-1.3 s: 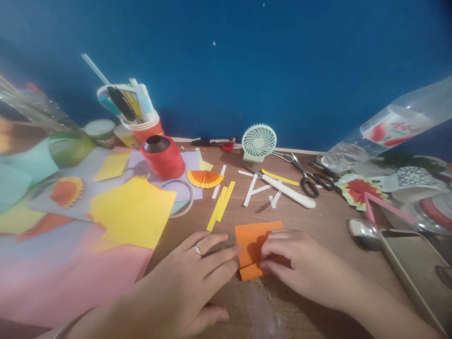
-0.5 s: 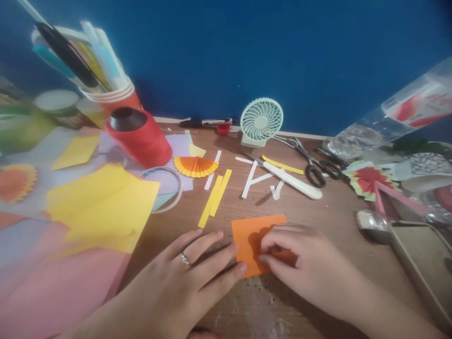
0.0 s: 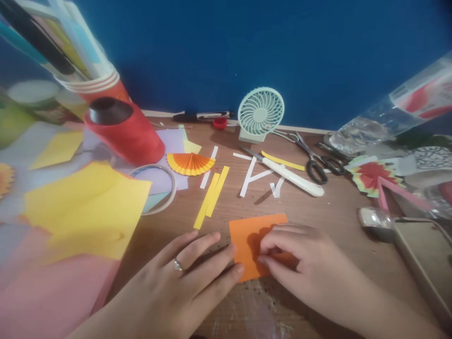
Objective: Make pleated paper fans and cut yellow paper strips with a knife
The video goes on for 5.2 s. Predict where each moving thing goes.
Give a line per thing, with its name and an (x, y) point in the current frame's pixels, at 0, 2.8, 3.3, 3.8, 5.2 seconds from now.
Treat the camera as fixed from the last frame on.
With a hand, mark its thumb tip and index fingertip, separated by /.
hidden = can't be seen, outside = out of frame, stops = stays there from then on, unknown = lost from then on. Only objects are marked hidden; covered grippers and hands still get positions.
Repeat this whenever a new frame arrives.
orange paper sheet: (259, 247) (243, 258) (242, 257) stops
right hand: (268, 255)/(274, 265) (281, 262)/(281, 272) (281, 264)/(283, 273) (251, 269)/(250, 285) (252, 281)/(259, 287)

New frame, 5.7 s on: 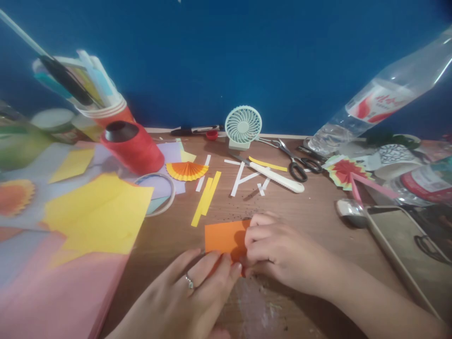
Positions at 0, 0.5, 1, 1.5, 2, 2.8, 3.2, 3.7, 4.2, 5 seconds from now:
orange paper sheet: (232, 248) (230, 250) (233, 249) (234, 237) (234, 237) (235, 234) (233, 236) (233, 245) (233, 243) (235, 241)
right hand: (242, 272)/(256, 271) (242, 273)/(247, 272) (258, 263)/(265, 271) (249, 275)/(244, 273) (257, 261)/(262, 271) (248, 252)/(237, 234) (251, 250)/(252, 256) (255, 270)/(260, 282) (253, 277)/(246, 267) (251, 261)/(247, 260)

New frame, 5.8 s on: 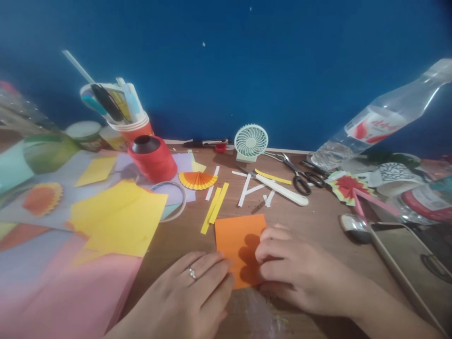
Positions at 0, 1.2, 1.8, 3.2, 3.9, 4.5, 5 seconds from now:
orange paper sheet: (242, 250) (255, 254) (253, 251) (247, 257) stops
left hand: (227, 293)/(237, 280) (230, 298)/(247, 287) (220, 306)/(253, 289) (222, 303)/(238, 294) (227, 303)/(243, 289) (226, 302)/(243, 289) (221, 314)/(237, 296)
right hand: (261, 283)/(273, 284) (258, 278)/(269, 292) (260, 273)/(272, 281) (273, 278)/(283, 286) (277, 274)/(290, 282) stops

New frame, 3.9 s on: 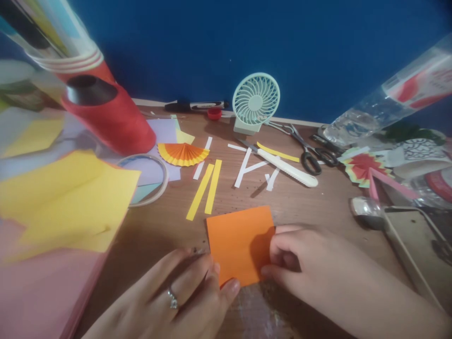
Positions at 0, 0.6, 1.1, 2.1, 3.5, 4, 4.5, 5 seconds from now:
orange paper sheet: (242, 248) (242, 248) (241, 248) (240, 243) (241, 244) (241, 244) (227, 241) (229, 241)
left hand: (216, 302)/(235, 285) (214, 302)/(235, 284) (208, 317)/(228, 292) (230, 317)/(256, 292) (220, 308)/(233, 289) unknown
right hand: (276, 265)/(292, 276) (273, 261)/(288, 271) (276, 262)/(289, 274) (267, 265)/(278, 269) (269, 276)/(292, 244) (285, 272)/(301, 242) (265, 284)/(274, 283) (254, 267)/(262, 282)

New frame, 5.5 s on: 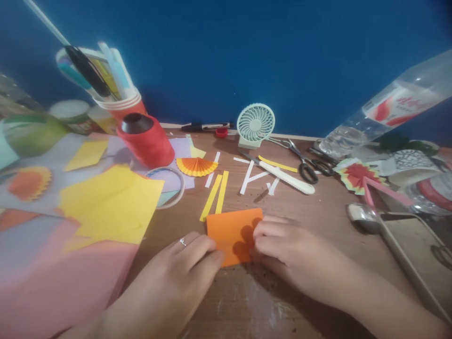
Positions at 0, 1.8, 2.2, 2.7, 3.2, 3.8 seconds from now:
orange paper sheet: (236, 237) (245, 241) stops
left hand: (199, 273)/(215, 273) (217, 275)/(227, 270) (224, 278)/(222, 286) (204, 277)/(236, 271) (222, 282)/(247, 269) (216, 282)/(246, 264)
right hand: (263, 250)/(272, 266) (257, 261)/(251, 267) (251, 266)/(259, 279) (252, 258)/(259, 270) (252, 252)/(254, 264) (256, 251)/(259, 271)

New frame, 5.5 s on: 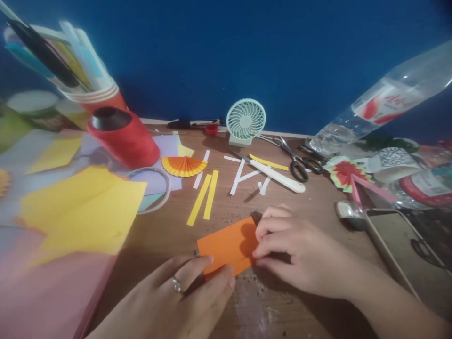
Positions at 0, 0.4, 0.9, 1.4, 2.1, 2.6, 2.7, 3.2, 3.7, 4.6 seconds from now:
left hand: (216, 308)/(236, 282) (214, 309)/(240, 281) (201, 299)/(228, 293) (209, 308)/(227, 304) (215, 323)/(225, 307) (209, 305)/(215, 299) (210, 305)/(215, 300) (210, 304)/(230, 275) (214, 302)/(228, 278) (206, 298)/(206, 295)
right hand: (257, 258)/(258, 265) (245, 265)/(257, 270) (265, 255)/(276, 259) (247, 263)/(250, 267) (267, 253)/(279, 261) (222, 281)/(234, 286) (222, 281)/(235, 283) (232, 270)/(248, 259) (258, 256)/(274, 243) (233, 282)/(233, 281)

